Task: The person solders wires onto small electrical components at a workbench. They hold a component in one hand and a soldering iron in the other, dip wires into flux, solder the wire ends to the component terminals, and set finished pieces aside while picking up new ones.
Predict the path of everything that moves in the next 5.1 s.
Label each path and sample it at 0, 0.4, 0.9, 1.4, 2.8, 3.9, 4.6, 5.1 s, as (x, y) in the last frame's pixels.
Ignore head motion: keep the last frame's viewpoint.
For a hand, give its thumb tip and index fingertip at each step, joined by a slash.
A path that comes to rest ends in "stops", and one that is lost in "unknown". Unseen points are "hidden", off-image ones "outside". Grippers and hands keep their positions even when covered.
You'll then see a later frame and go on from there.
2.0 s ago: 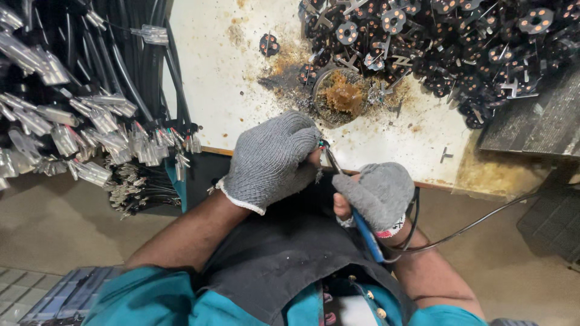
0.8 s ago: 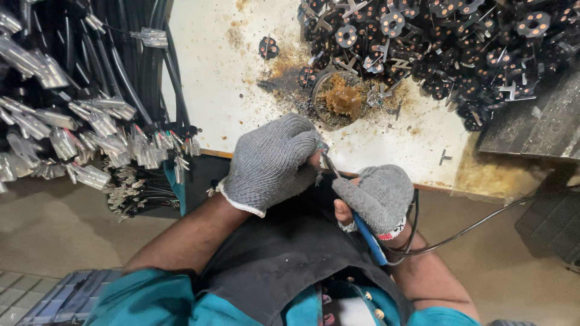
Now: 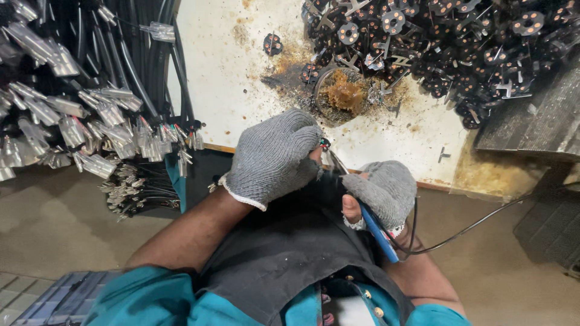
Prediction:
blue-handled soldering iron: (362, 206) (367, 207) (369, 207) (397, 194) (363, 178) (380, 174) (353, 173) (373, 162)
black cable with colored wires: hidden hidden hidden hidden hidden hidden (275, 160) (229, 85)
left hand: (317, 150)/(311, 143) (318, 150)/(313, 141) (317, 150)/(314, 142) (316, 150)/(314, 143) (314, 146)/(313, 141) (314, 149)/(310, 143) (269, 174)/(269, 154) (382, 69)/(431, 12)
right hand: (341, 194)/(346, 183) (345, 195)/(350, 180) (350, 194)/(353, 180) (371, 194)/(378, 171) (352, 153)/(355, 149) (351, 144)/(358, 134) (331, 155)/(328, 141) (360, 145)/(355, 140)

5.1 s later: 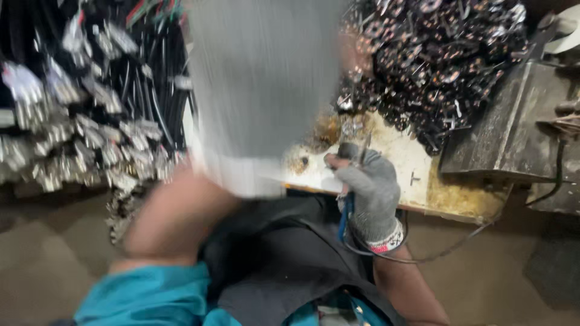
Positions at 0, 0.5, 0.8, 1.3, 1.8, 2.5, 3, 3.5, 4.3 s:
blue-handled soldering iron: (352, 186) (351, 188) (349, 192) (388, 204) (369, 214) (367, 210) (363, 205) stops
black cable with colored wires: (232, 124) (194, 61) hidden hidden hidden hidden hidden hidden hidden
black cable with colored wires: hidden hidden (192, 66) (303, 216) (306, 221) (296, 195) (301, 211) (294, 204) (292, 195)
left hand: (333, 108)/(358, 74) (204, 115)/(184, 102) (205, 114)/(186, 103) (268, 206)/(277, 188) (307, 224)/(307, 197) (304, 204)/(298, 204) (302, 216)/(305, 202) (299, 214)/(302, 200) (301, 203)/(303, 195)
right hand: (341, 172)/(336, 167) (316, 175)/(331, 167) (316, 177)/(332, 171) (340, 209)/(347, 185) (323, 219)/(323, 206) (319, 207)/(325, 204) (318, 202)/(324, 201) (317, 200)/(321, 199) (314, 205)/(319, 193)

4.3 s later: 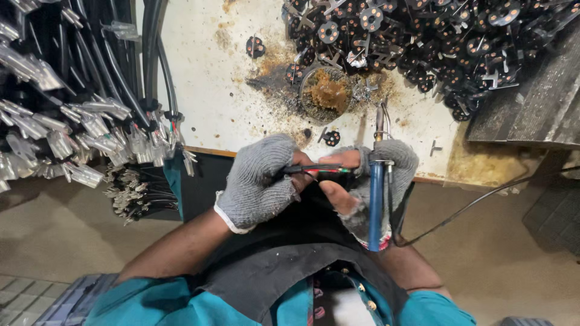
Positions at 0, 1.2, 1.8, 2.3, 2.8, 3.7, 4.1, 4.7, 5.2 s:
blue-handled soldering iron: (377, 175) (365, 167) (375, 186) (362, 201) (354, 210) (353, 209) (352, 207) (379, 183) (361, 205)
round black terminal component: (332, 138) (330, 141) (319, 143) stops
black cable with colored wires: (293, 169) (277, 98) (301, 151) (306, 153) stops
left hand: (303, 180)/(305, 171) (300, 108)/(285, 103) (311, 157)/(302, 150) (310, 166)/(308, 143) (310, 159)/(306, 150) (311, 157)/(308, 147) stops
right hand: (318, 177)/(323, 164) (333, 155)/(340, 140) (349, 199)/(364, 160) (342, 191)/(345, 179) (335, 188)/(341, 201) (333, 186)/(340, 201) (334, 186)/(340, 200) (362, 169)/(377, 147) (339, 193)/(343, 179)

